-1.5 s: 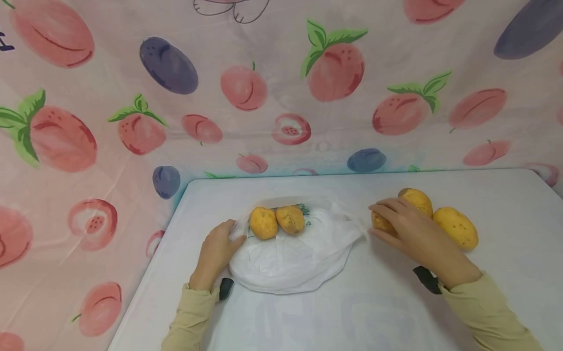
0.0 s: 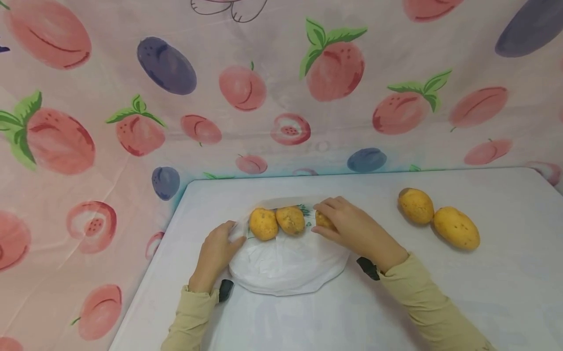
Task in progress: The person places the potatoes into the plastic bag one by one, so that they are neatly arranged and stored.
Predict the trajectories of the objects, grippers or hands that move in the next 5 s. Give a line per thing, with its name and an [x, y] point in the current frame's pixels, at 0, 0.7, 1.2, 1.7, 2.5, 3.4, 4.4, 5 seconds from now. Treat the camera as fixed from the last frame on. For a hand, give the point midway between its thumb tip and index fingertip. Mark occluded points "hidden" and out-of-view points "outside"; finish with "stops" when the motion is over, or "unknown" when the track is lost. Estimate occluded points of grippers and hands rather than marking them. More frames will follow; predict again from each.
yellow potato: [327, 218] [319, 218] [319, 217] [317, 213] [316, 211] [316, 214] stops
right hand: [315, 220] [307, 218] [307, 215] [305, 208] [306, 204] [317, 206] [349, 204] [367, 203]

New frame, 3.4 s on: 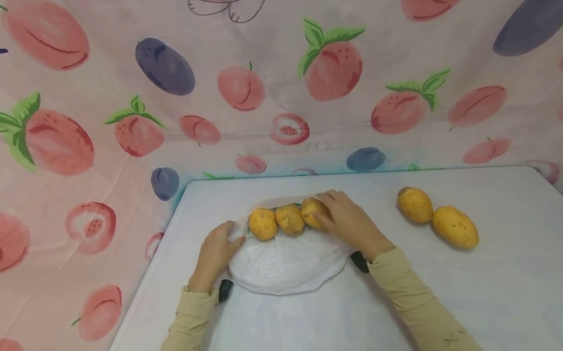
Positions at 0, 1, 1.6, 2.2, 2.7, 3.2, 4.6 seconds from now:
yellow potato with a brown tip: [414, 206] [414, 206] [414, 206] [414, 206] hidden hidden [401, 202]
right hand: [316, 206] [348, 204] [366, 203] [381, 201] [392, 202] [397, 203] [391, 200]

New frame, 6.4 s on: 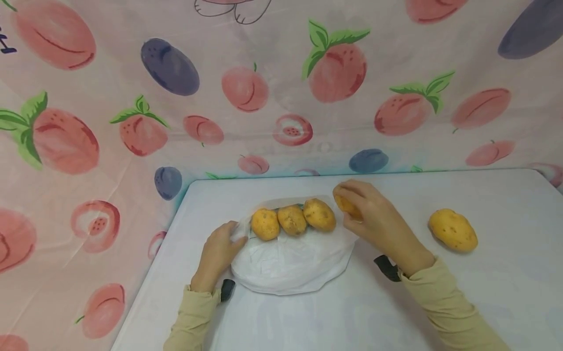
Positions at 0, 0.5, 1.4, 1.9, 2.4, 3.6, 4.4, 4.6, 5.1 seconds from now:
yellow potato with a brown tip: [348, 201] [325, 213] [303, 232] [290, 242] [279, 252] [268, 254] [267, 257] stops
right hand: [343, 204] [320, 212] [297, 236] [285, 247] [277, 257] [263, 258] [260, 263] [261, 263] [270, 261]

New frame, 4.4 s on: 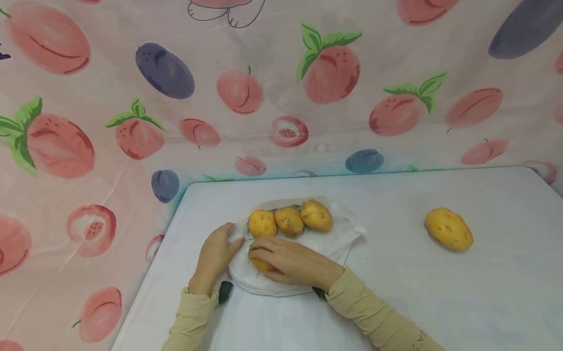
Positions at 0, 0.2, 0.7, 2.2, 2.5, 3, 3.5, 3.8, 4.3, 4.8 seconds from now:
right hand: [257, 265] [258, 265] [267, 262] [323, 244] [334, 241] [352, 237] [366, 233] [376, 231] [398, 224] [418, 225]

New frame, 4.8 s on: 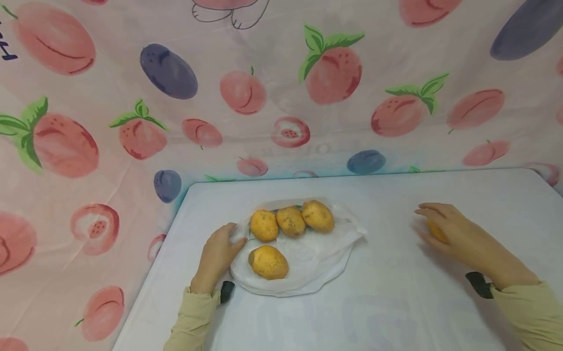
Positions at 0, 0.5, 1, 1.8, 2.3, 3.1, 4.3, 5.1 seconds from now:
large oval yellow potato: [447, 230] [449, 230] [448, 229] [428, 226] [412, 228] [384, 224] [344, 229] [319, 237]
right hand: [420, 226] [431, 227] [434, 229] [417, 227] [396, 228] [375, 224] [334, 233] [310, 243]

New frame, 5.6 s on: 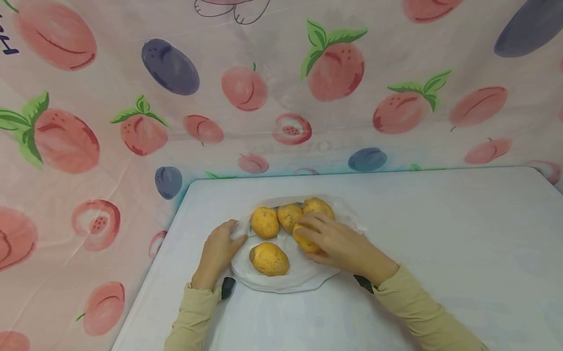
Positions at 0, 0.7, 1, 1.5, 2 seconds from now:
large oval yellow potato: [311, 238] [306, 241] [304, 244] [302, 248] hidden
right hand: [302, 243] [297, 246] [294, 249] [293, 254] unknown

